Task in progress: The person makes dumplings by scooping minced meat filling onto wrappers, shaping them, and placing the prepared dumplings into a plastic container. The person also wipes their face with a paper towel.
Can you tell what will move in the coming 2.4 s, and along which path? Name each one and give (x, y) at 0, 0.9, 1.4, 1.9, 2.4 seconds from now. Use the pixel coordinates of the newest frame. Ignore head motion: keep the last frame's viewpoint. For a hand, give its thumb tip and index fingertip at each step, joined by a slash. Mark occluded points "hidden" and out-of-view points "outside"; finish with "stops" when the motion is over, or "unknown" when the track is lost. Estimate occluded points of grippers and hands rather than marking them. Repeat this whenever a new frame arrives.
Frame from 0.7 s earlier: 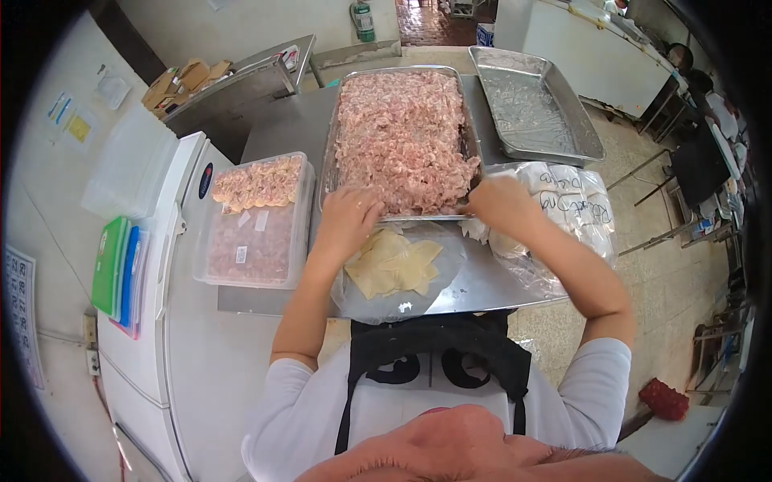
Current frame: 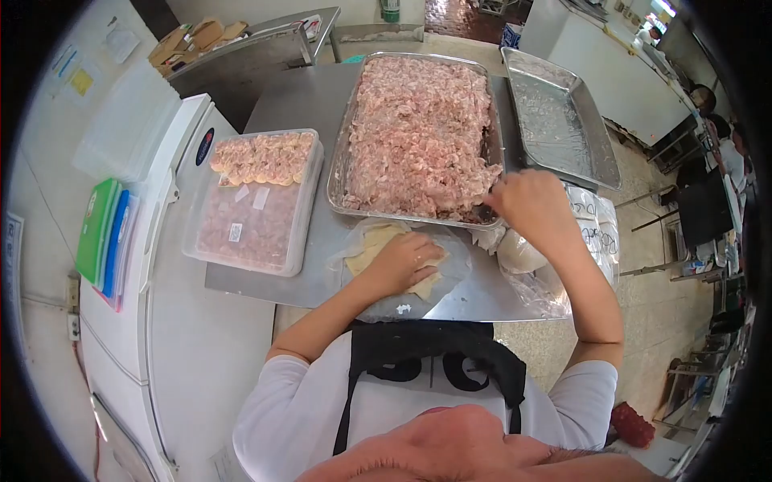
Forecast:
round dumpling wrapper: hidden hidden (388, 228) (372, 218) (361, 182)
wooden-handled filling spatula: (485, 200) (474, 216) (476, 218) (462, 217) (457, 212)
left hand: (432, 274)/(435, 259) (445, 256)/(449, 242) (386, 239)/(389, 232) (371, 216)/(376, 205) (347, 169)/(360, 162)
right hand: (493, 194)/(510, 199) (483, 215)/(493, 215) (498, 211)/(502, 204) (471, 217)/(483, 220) (467, 208)/(468, 207)

